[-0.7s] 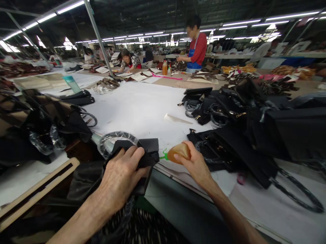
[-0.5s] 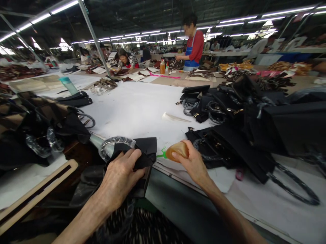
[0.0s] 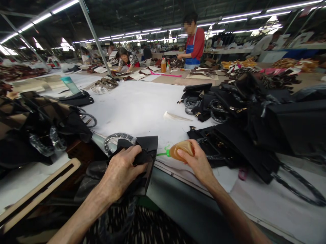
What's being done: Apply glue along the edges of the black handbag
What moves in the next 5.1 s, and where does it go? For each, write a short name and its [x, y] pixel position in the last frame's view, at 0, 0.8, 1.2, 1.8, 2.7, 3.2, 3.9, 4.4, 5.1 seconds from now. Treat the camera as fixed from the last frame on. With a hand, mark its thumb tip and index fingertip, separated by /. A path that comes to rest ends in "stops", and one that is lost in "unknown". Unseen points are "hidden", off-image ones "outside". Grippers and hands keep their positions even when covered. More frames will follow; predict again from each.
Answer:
amber glue bottle with green nozzle: [180, 151] [177, 158] [179, 164] [181, 172] [179, 157] [181, 171] [183, 181] [184, 179] [184, 184]
left hand: [143, 163]/[140, 161] [142, 164]/[139, 161] [141, 164]/[139, 162] [141, 164]/[139, 161] [141, 163]/[138, 161] [142, 163]/[139, 160] [143, 162]/[140, 159] [143, 162]/[139, 159] [142, 157]/[139, 154]
right hand: [180, 150]/[184, 144] [177, 158]/[180, 150] [178, 164]/[180, 154] [180, 171]/[182, 160] [178, 159]/[183, 148] [180, 169]/[184, 157] [182, 178]/[184, 169] [182, 175]/[184, 169] [181, 177]/[179, 177]

